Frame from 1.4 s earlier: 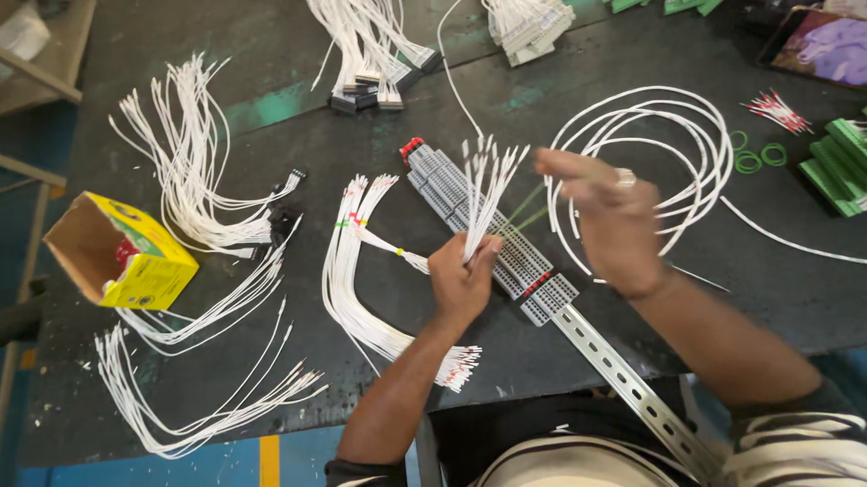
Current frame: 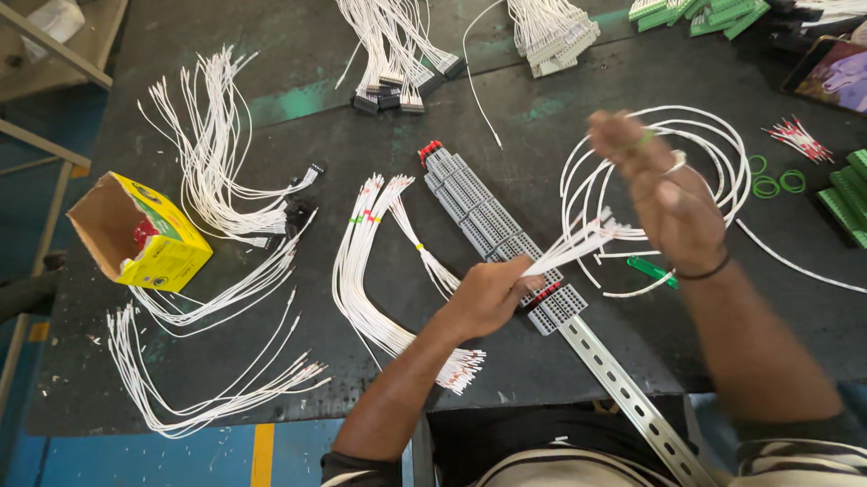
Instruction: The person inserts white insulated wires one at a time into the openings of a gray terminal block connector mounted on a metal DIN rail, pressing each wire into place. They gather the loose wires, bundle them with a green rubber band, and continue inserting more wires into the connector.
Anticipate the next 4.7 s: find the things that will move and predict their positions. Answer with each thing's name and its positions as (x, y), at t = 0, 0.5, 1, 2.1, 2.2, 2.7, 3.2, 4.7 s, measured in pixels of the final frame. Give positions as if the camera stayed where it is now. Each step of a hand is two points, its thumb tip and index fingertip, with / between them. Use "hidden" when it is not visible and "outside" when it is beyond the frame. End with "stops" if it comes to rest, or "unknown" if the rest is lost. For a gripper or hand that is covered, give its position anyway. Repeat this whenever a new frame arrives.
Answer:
white wire bundle with yellow tape: (485, 288) (486, 281) (461, 277) (415, 255) (433, 258) (457, 259) (442, 236) (455, 285)
green rubber band: (645, 138) (537, 202) (516, 241) (495, 246) (501, 249) (506, 244) (525, 226) hidden
left hand: (537, 279)/(524, 276) (538, 271)/(531, 264) (496, 246)/(503, 250) (465, 232)/(459, 241) (487, 248)/(482, 246) (493, 229)/(496, 226) (498, 235)/(489, 226) (517, 271)/(503, 271)
right hand: (662, 191)/(615, 122) (596, 240)/(522, 208) (507, 272)/(498, 197) (491, 272)/(474, 218) (493, 283)/(475, 210) (519, 258)/(515, 250) (513, 264)/(506, 191) (567, 220)/(558, 216)

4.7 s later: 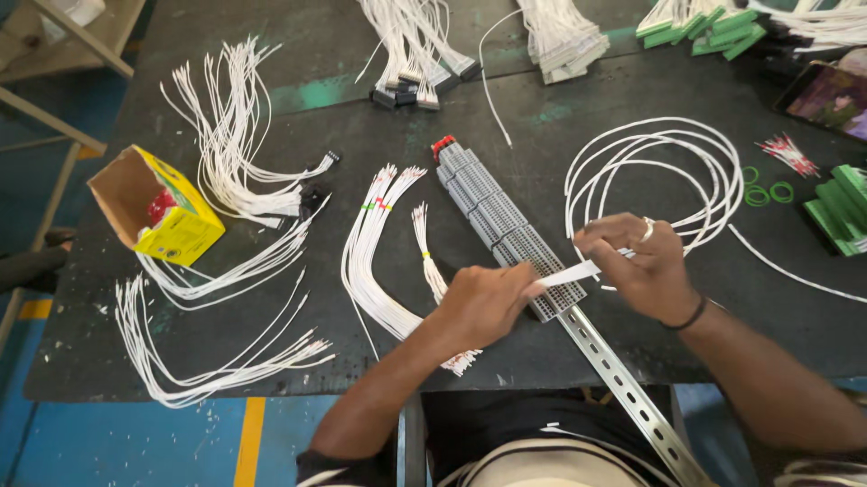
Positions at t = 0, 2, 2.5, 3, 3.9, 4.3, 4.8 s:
white wire bundle with yellow tape: (481, 298) outside hidden hidden hidden hidden hidden
second white wire bundle with yellow tape: hidden hidden hidden (358, 258) (549, 139) (460, 241) (474, 237)
left hand: (543, 288)/(528, 288) (435, 276)/(431, 265) (424, 284)/(424, 276) (365, 237)/(348, 235) (547, 142)/(544, 103) (449, 172)/(406, 127) (533, 241)/(523, 239)
right hand: (591, 242)/(583, 238) outside outside (721, 283)/(713, 266) (486, 257)/(472, 229) (549, 280)/(548, 272) (651, 148)/(594, 122)

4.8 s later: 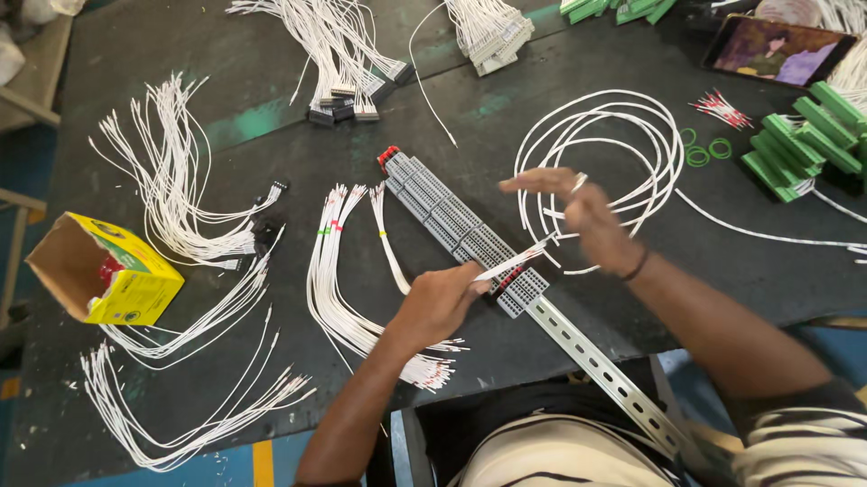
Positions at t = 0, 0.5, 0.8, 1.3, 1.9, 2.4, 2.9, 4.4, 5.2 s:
second white wire bundle with yellow tape: (427, 291) (417, 275) (413, 265) (413, 254) (408, 249) (408, 252) stops
coil of white sleeve tubing: (599, 173) (599, 173) (584, 154) (584, 148) (580, 146) (579, 149) (575, 150) (582, 150) (573, 145)
left hand: (486, 286)/(476, 284) (480, 240)/(477, 246) (467, 236)/(469, 230) (463, 224)/(465, 223) (445, 211)/(453, 213) (448, 218)/(457, 225) (458, 223)/(463, 230) (454, 222)/(454, 225) (457, 219)/(456, 221)
right hand: (567, 210)/(515, 176) (523, 155)/(499, 151) (529, 140)/(521, 135) (515, 161)/(503, 159) (489, 199)/(482, 198) (498, 186)/(496, 187) (503, 179)/(494, 176) (502, 193)/(500, 188) (498, 175)/(494, 165)

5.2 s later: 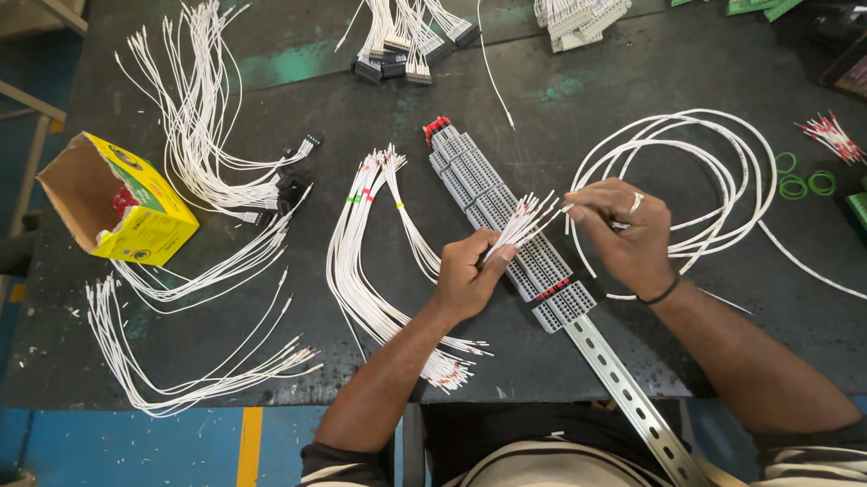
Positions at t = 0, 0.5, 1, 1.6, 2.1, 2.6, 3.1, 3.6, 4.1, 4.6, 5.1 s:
right hand: (572, 208)/(570, 197) (557, 227)/(555, 214) (539, 258)/(535, 241) (581, 215)/(574, 207) (580, 209)/(571, 205) (532, 256)/(523, 239) (573, 208)/(568, 199) (577, 207)/(578, 200) (588, 212)/(583, 206) (541, 265)/(533, 254) (584, 214)/(574, 209)

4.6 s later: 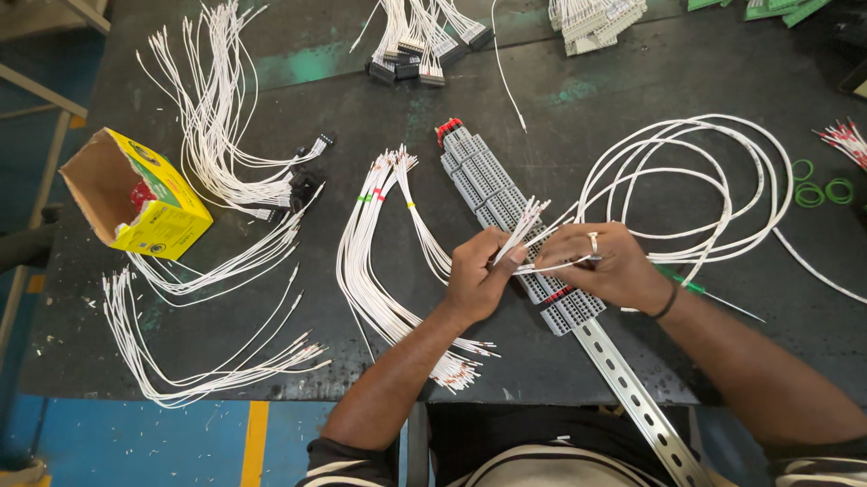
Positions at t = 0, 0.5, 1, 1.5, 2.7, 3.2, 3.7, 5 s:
right hand: (551, 273)/(544, 262) (596, 223)/(586, 217) (595, 214)/(587, 210) (543, 259)/(537, 251) (576, 227)/(576, 216) (583, 227)/(578, 219) (561, 245)/(556, 233) (610, 209)/(606, 199)

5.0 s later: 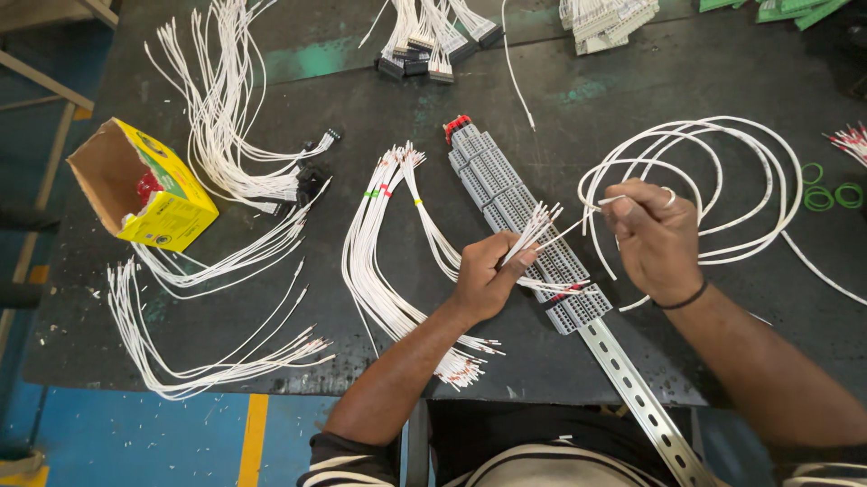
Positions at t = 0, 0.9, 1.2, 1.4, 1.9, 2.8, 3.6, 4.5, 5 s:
left hand: (531, 254)/(535, 249) (532, 251)/(534, 247) (533, 251)/(530, 253) (530, 248)/(524, 253) (523, 244)/(519, 251) (520, 240)/(517, 247) (530, 246)/(526, 250) stops
right hand: (619, 207)/(615, 197) (616, 211)/(604, 207) (545, 267)/(543, 256) (574, 248)/(568, 232) (599, 215)/(599, 206) (609, 217)/(614, 197) (560, 249)/(572, 216) (608, 234)/(579, 231) (596, 221)/(588, 214)

